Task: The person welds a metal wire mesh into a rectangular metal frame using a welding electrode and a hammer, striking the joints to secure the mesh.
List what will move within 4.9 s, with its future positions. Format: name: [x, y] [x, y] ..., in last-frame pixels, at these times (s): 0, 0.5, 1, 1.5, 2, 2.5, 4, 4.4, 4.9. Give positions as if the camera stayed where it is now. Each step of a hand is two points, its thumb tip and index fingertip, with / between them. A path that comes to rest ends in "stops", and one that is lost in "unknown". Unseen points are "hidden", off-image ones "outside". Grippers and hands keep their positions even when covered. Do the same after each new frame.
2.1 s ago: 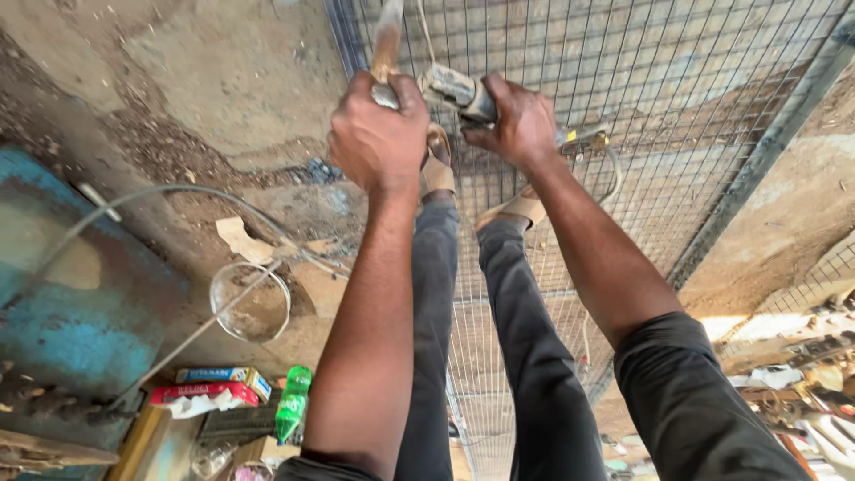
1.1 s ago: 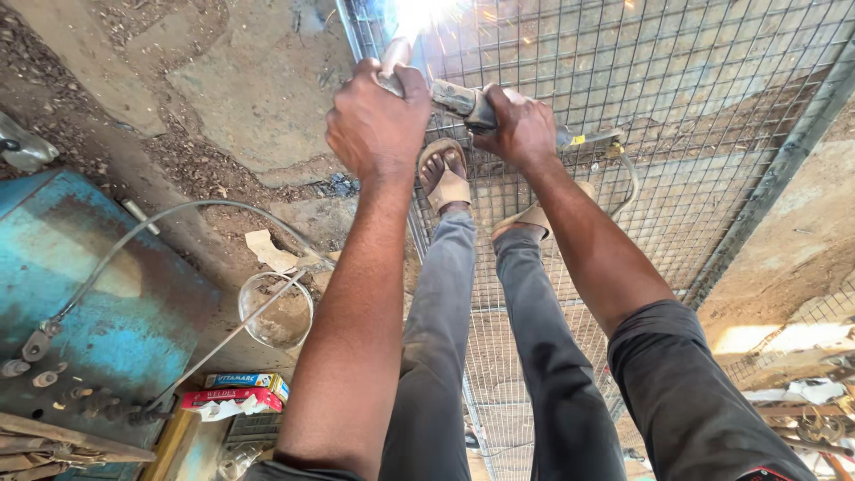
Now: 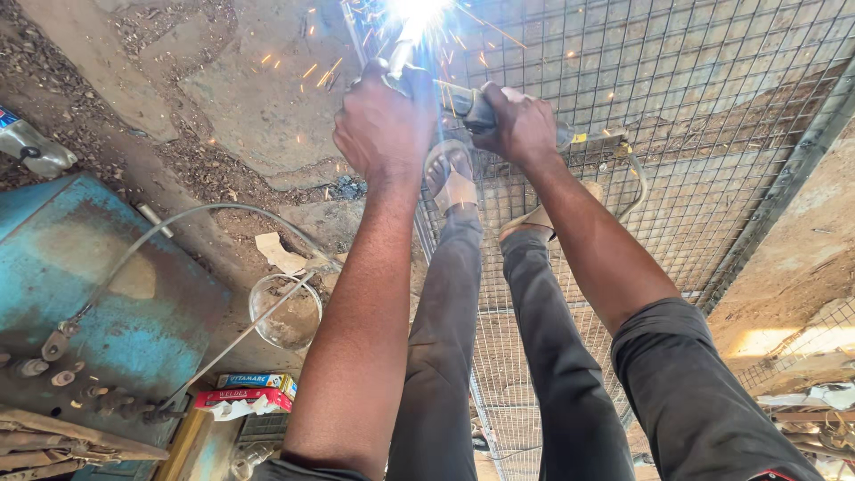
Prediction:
wooden-handled hammer: [401, 57] [397, 60] [396, 67] [394, 88] [465, 75] [470, 89] [408, 116] [366, 88] [356, 75]
welding electrode holder with rod and cable: [477, 108] [474, 106] [475, 113] [496, 125] [579, 141] [590, 154] [550, 146] [456, 109] [442, 105]
left hand: [413, 66]/[384, 72] [410, 66]/[383, 73] [395, 90]/[372, 89] [385, 111]/[370, 114] [465, 101]/[448, 108] [462, 128]/[450, 130] [396, 143]/[376, 149] [363, 95]/[341, 106] [350, 84]/[329, 91]
right hand: [477, 139]/[490, 99] [470, 138]/[483, 94] [465, 149]/[479, 101] [490, 156]/[507, 114] [546, 167]/[589, 132] [562, 187]/[601, 149] [537, 180]/[560, 130] [459, 147]/[468, 95] [448, 139]/[456, 99]

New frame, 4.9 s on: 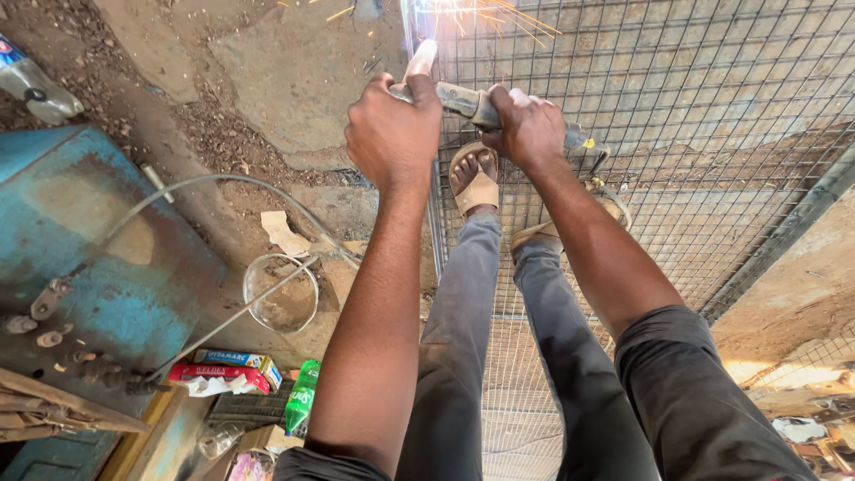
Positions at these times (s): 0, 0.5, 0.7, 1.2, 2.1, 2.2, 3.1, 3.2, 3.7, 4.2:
wooden-handled hammer: [418, 67] [415, 71] [412, 71] [411, 67] [406, 79] [408, 88] [417, 101] [411, 91] stops
welding electrode holder with rod and cable: [484, 108] [484, 109] [484, 108] [483, 105] [515, 123] [529, 122] [528, 86] [512, 76] [485, 79] [489, 73]
left hand: [412, 76]/[385, 79] [398, 79]/[374, 83] [397, 79]/[374, 83] [398, 78]/[380, 97] [393, 94]/[372, 99] [398, 109]/[377, 116] [413, 123]/[394, 126] [413, 112]/[393, 115] stops
right hand: [484, 143]/[500, 103] [481, 141]/[499, 105] [477, 141]/[497, 104] [480, 136]/[496, 98] [485, 156]/[520, 113] [496, 156]/[537, 116] [491, 117]/[531, 76] [480, 119]/[522, 66] [467, 119]/[499, 80] [472, 114]/[499, 77]

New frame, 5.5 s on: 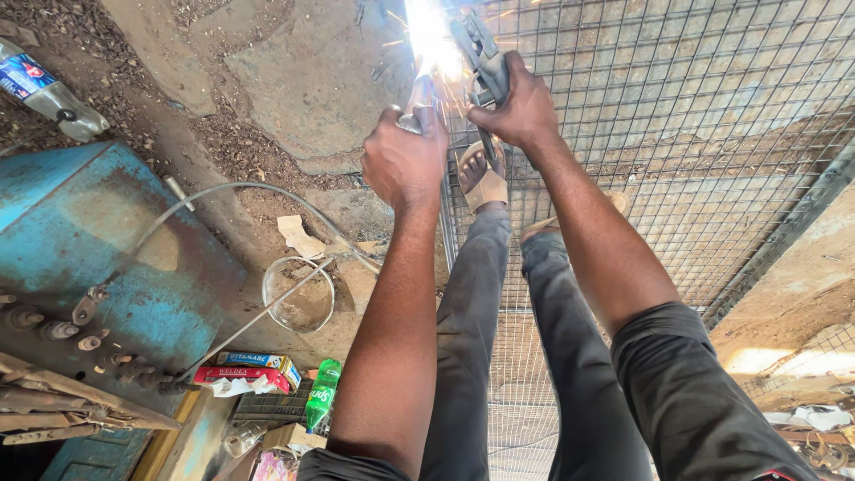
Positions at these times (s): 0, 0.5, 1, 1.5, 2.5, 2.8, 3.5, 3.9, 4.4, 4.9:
wooden-handled hammer: [421, 98] [419, 105] [437, 95] [538, 99] [654, 69] [732, 31] outside outside outside outside
welding electrode holder with rod and cable: [489, 69] [485, 78] [563, 148] [697, 241] [835, 310] [819, 367] outside outside outside outside
left hand: [422, 108]/[398, 114] [427, 105]/[400, 112] [424, 112]/[399, 116] [515, 116]/[484, 118] [680, 89]/[628, 79] [759, 50]/[707, 11] outside outside outside outside
right hand: [475, 112]/[500, 70] [471, 124]/[497, 77] [538, 183]/[580, 135] [665, 264]/[719, 234] [806, 316]/[839, 308] [797, 366]/[815, 362] outside/[675, 480] outside outside outside

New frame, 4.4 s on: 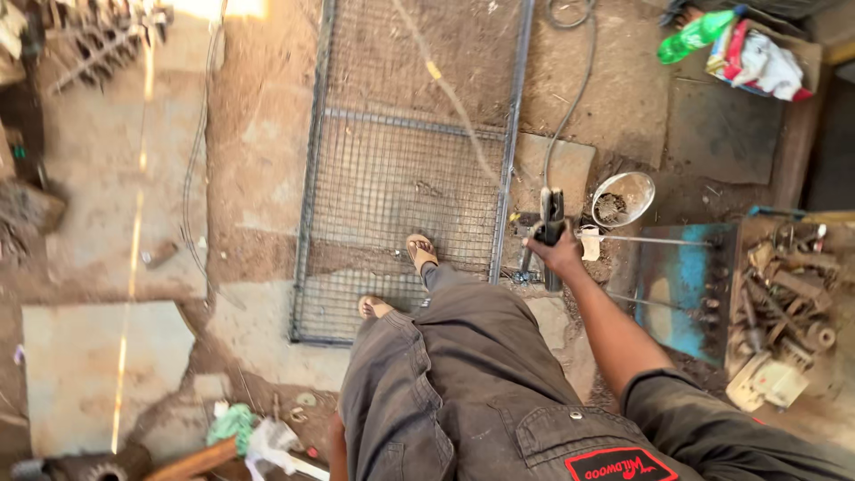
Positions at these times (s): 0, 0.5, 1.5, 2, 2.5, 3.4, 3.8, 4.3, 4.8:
wooden-handled hammer: [351, 398] [301, 394] [330, 387] hidden hidden [211, 203] [254, 175] [264, 129] [275, 81]
welding electrode holder with rod and cable: [550, 224] [588, 336] [515, 277] [539, 275] [540, 242] [495, 198] [498, 174] [532, 84] [523, 85]
left hand: [351, 382]/[357, 399] [298, 367]/[306, 383] [328, 359]/[333, 373] [357, 378]/[360, 391] [353, 350]/[346, 372] [211, 194]/[203, 213] [247, 160]/[232, 179] [291, 137]/[271, 155] [272, 67]/[258, 90]
right hand: [525, 242]/[551, 226] [560, 350]/[599, 327] [502, 303]/[527, 268] [525, 296]/[538, 275] [528, 262]/[541, 243] [470, 215]/[502, 205] [474, 186]/[500, 183] [506, 93]/[527, 96] [496, 88]/[525, 92]

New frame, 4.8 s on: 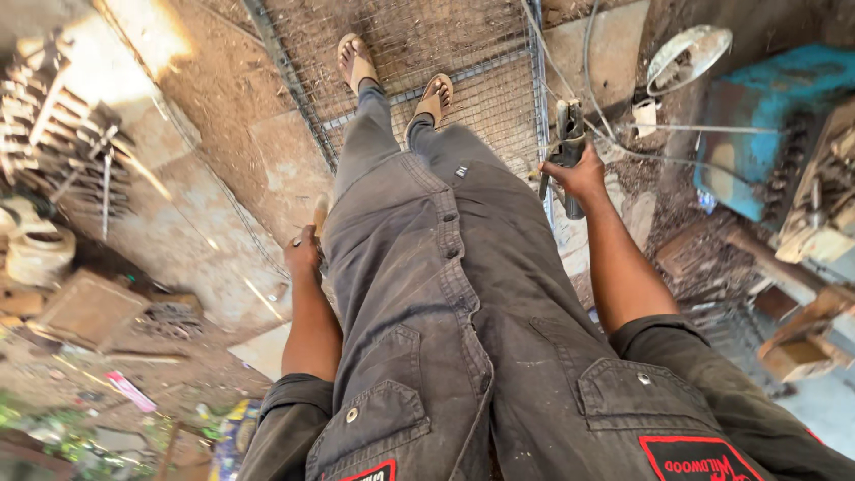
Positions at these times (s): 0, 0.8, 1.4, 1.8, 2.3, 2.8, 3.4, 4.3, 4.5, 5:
wooden-handled hammer: [318, 224] [313, 139] [299, 19] outside outside hidden hidden outside outside hidden
welding electrode holder with rod and cable: [569, 143] [604, 104] outside outside outside outside hidden hidden hidden hidden
left hand: [311, 223]/[309, 236] [314, 128]/[306, 145] [381, 86]/[377, 102] outside outside outside outside outside outside unknown
right hand: [541, 166]/[571, 142] [574, 122]/[601, 107] outside outside outside outside unknown

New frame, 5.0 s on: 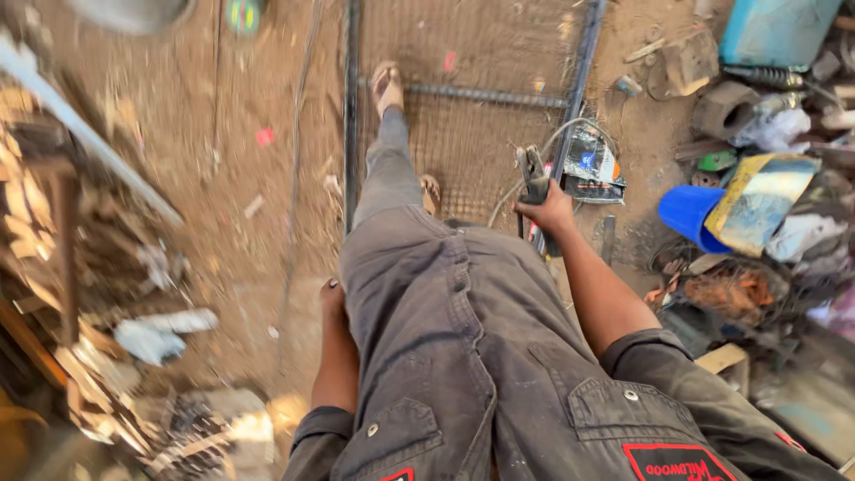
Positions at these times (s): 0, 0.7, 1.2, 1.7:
wooden-handled hammer: [349, 247] [325, 45] [404, 9] [453, 9]
welding electrode holder with rod and cable: [534, 180] [526, 38] [550, 128] [665, 110]
left hand: [346, 264]/[336, 281] [347, 92]/[327, 77] [405, 71]/[414, 54] [458, 66]/[460, 50]
right hand: [515, 206]/[535, 185] [518, 71]/[544, 28] [558, 141]/[563, 120] [640, 94]/[645, 89]

